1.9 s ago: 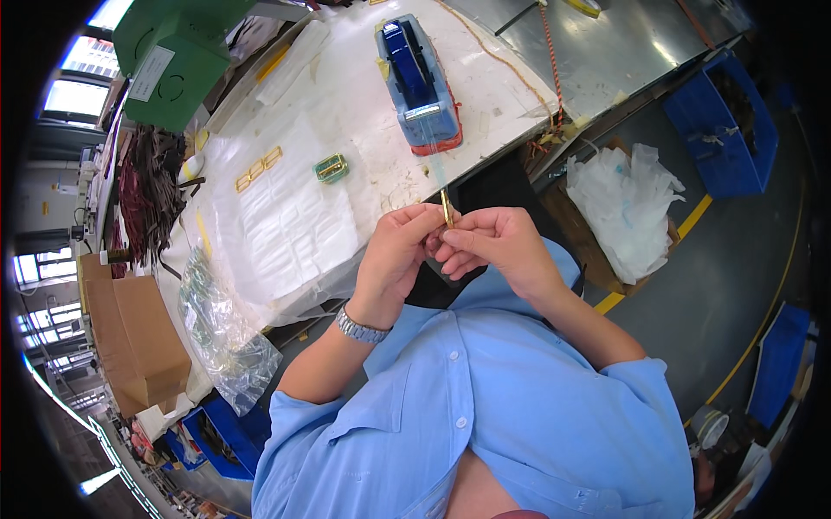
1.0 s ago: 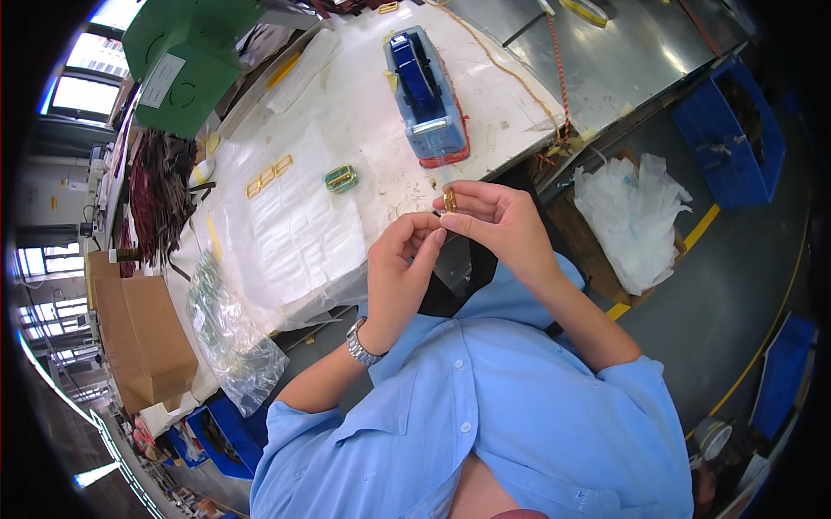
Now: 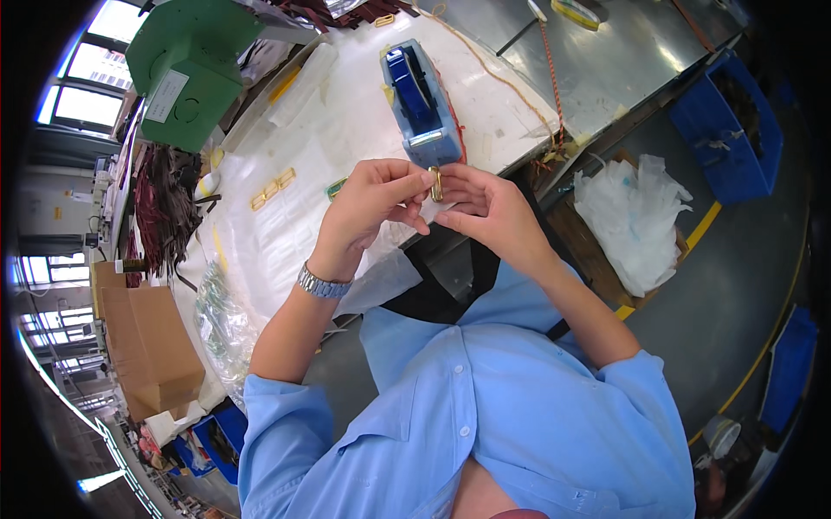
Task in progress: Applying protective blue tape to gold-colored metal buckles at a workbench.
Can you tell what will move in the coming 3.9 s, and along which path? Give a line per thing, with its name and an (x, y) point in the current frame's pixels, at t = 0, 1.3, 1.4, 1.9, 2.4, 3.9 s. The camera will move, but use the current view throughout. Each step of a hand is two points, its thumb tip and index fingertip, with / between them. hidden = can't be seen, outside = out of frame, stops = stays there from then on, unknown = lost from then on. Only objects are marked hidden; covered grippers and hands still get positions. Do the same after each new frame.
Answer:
gold metal buckle: (436, 184) (432, 161) (447, 189) (441, 263) (341, 187) hidden
left hand: (429, 173)/(427, 189) (433, 182)/(432, 152) (442, 211)/(443, 183) (429, 273)/(429, 242) (342, 199)/(328, 179) (418, 84)/(403, 54)
right hand: (440, 209)/(436, 175) (433, 163)/(426, 160) (444, 194)/(436, 194) (447, 256)/(440, 257) (435, 232)/(427, 213) (469, 244)/(472, 246)

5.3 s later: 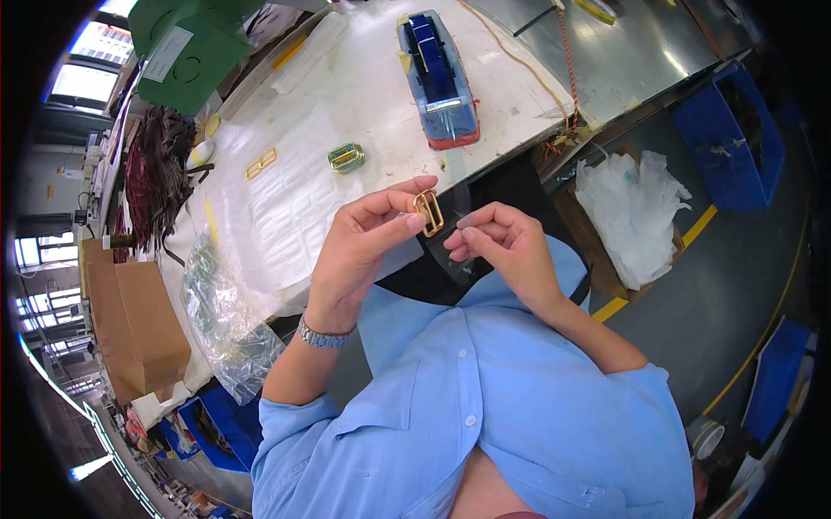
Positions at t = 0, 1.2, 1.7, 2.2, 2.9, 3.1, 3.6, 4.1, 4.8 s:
gold metal buckle: (428, 213) (461, 219) (466, 219) (463, 209) (462, 190) (460, 190) (450, 164) (446, 160) (443, 144)
strip of translucent blue tape: (458, 179) (454, 165) (457, 167) (456, 165) (456, 158) (456, 158) (448, 140) hidden hidden
left hand: (418, 222)/(425, 212) (457, 215)/(464, 215) (464, 213)/(475, 218) (458, 210)/(470, 220) (449, 209)/(452, 210) (454, 204)/(458, 193) (447, 164)/(452, 174) (440, 144)/(439, 161) (442, 166)/(443, 151)
right hand: (469, 229)/(463, 228) (480, 218)/(457, 230) (484, 221)/(462, 238) (466, 240)/(463, 226) (459, 207)/(454, 176) (458, 204)/(452, 178) (456, 191)/(439, 183) (445, 180)/(440, 138) (441, 151)/(437, 144)

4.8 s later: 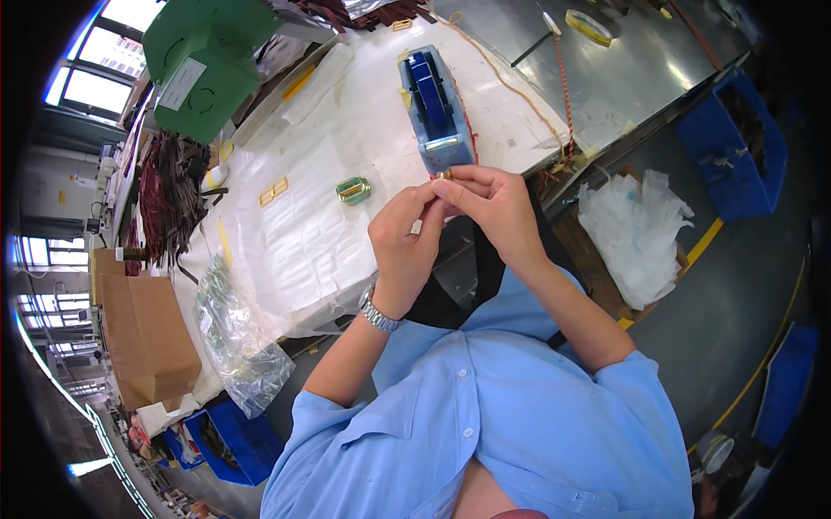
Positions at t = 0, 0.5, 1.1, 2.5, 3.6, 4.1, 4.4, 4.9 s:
gold metal buckle: (443, 178) (446, 174) (452, 246) (344, 190) hidden hidden hidden (350, 188)
gold metal buckle: (279, 187) (279, 187) (279, 187) (279, 187) (408, 133) (434, 91) (420, 92) (449, 267)
left hand: (441, 199)/(442, 186) (446, 183)/(452, 175) (444, 258)/(456, 255) (343, 201)/(333, 181) (393, 143)/(399, 124) (428, 98)/(416, 96) (407, 90)/(408, 93) (444, 265)/(445, 272)
right hand: (439, 186)/(437, 179) (446, 165)/(438, 173) (461, 268)/(455, 236) (427, 234)/(420, 207) (446, 131)/(447, 132) (467, 269)/(470, 270) (475, 261)/(480, 263) (471, 278)/(464, 279)

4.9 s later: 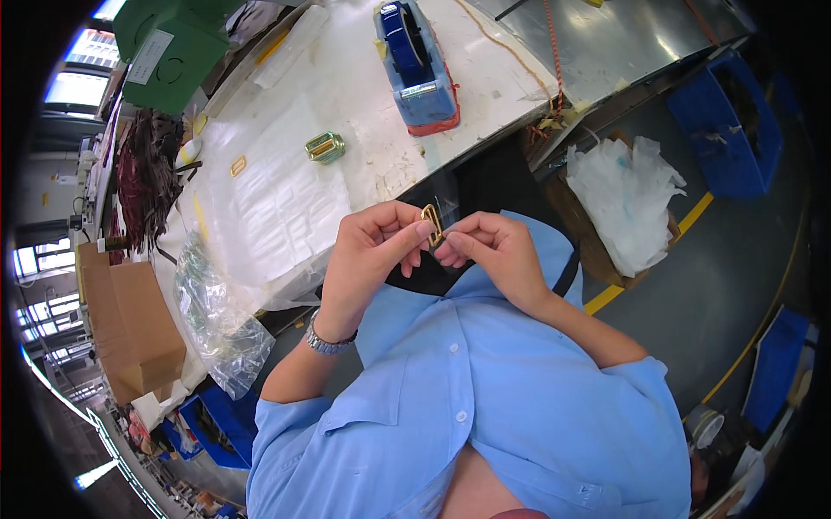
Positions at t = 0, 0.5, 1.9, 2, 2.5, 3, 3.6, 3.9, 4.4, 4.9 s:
gold metal buckle: (431, 224) (445, 227) (452, 215) (451, 216) (444, 212) (442, 211) (442, 204) (442, 202) (439, 193) (437, 172)
strip of translucent blue tape: (435, 174) (434, 164) (439, 160) (439, 161) (434, 162) (434, 160) (433, 155) (433, 153) (434, 155) (432, 144)
left hand: (425, 222)/(427, 230) (440, 221)/(442, 230) (446, 209)/(456, 221) (445, 211)/(457, 222) (440, 212)/(452, 223) (438, 211)/(449, 221) (437, 205)/(445, 215) (439, 202)/(443, 211) (433, 215)/(430, 201) (437, 178)/(439, 190)
right hand: (456, 237)/(449, 238) (456, 241)/(448, 237) (460, 231)/(448, 229) (457, 237)/(453, 226) (460, 251)/(458, 214) (448, 235)/(444, 175) (443, 228)/(436, 178) (440, 223)/(434, 173) (437, 212)/(431, 178) (438, 201)/(431, 180)

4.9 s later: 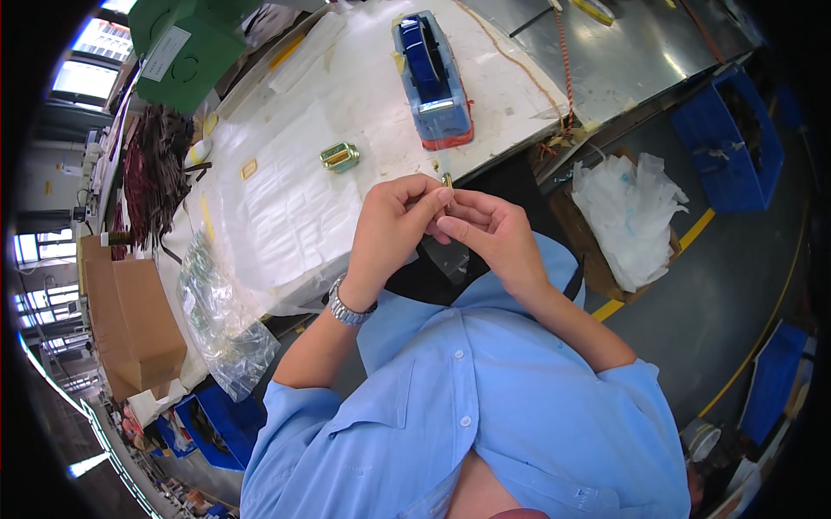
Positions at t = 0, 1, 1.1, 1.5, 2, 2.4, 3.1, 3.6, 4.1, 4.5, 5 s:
gold metal buckle: (447, 187) (442, 166) (440, 167) (437, 155) (433, 138) (467, 196) (330, 154) (339, 154) (338, 153) hidden hidden
strip of translucent blue tape: (443, 158) hidden hidden hidden hidden hidden hidden hidden hidden hidden (448, 138)
left hand: (447, 192)/(448, 204) (409, 177)/(413, 184) (427, 193)/(425, 187) (432, 170)/(434, 161) (436, 134)/(436, 153) (455, 207)/(457, 212) (329, 165)/(317, 145) (336, 167)/(324, 141) (338, 169)/(326, 143) (365, 121)/(366, 96) (416, 65)/(418, 42)
right hand: (447, 216)/(440, 194) (441, 181)/(438, 161) (438, 181)/(434, 167) (447, 159)/(435, 157) (434, 153)/(425, 140) (465, 213)/(463, 191) (437, 224)/(431, 175) (473, 167)/(462, 134) (480, 100)/(474, 81) (438, 95)/(457, 103) (450, 162)/(453, 164)

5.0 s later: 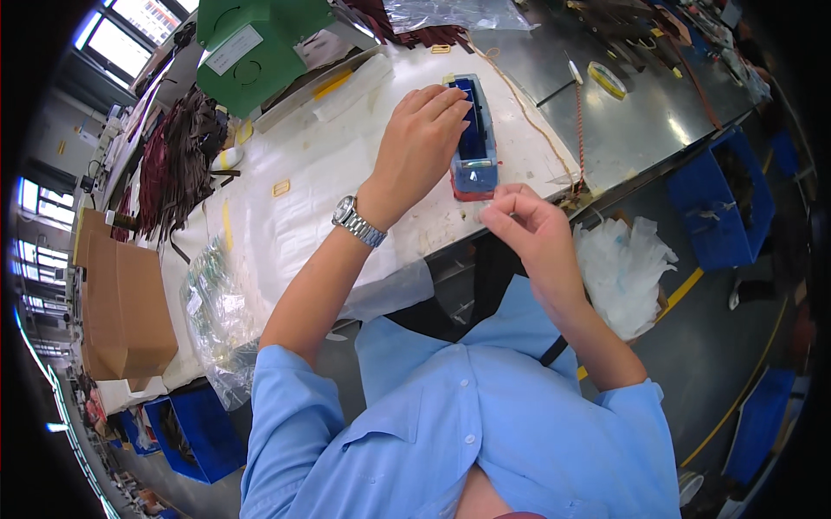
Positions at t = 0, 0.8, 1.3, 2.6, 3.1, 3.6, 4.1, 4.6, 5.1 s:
gold metal buckle: (280, 188) (284, 185) (272, 179) (477, 262) (477, 261) (476, 261) (478, 254) (470, 244) (474, 232)
strip of translucent blue tape: (484, 192) (479, 234) (477, 230) (476, 209) stops
left hand: (464, 123)/(470, 104) (280, 188)/(281, 188) (267, 177)/(267, 175) (468, 253)/(473, 260) (471, 251)/(474, 256) (462, 246)/(471, 242) (469, 254)/(478, 266) (463, 241)/(466, 251) (467, 247)/(467, 238)
right hand: (484, 212)/(485, 214) (483, 272)/(478, 278) (481, 273)/(475, 275) (480, 278)/(474, 275) (490, 268)/(470, 267) (490, 268)/(468, 269) (483, 279)/(465, 282) (467, 258)/(463, 229) (471, 242)/(465, 228)

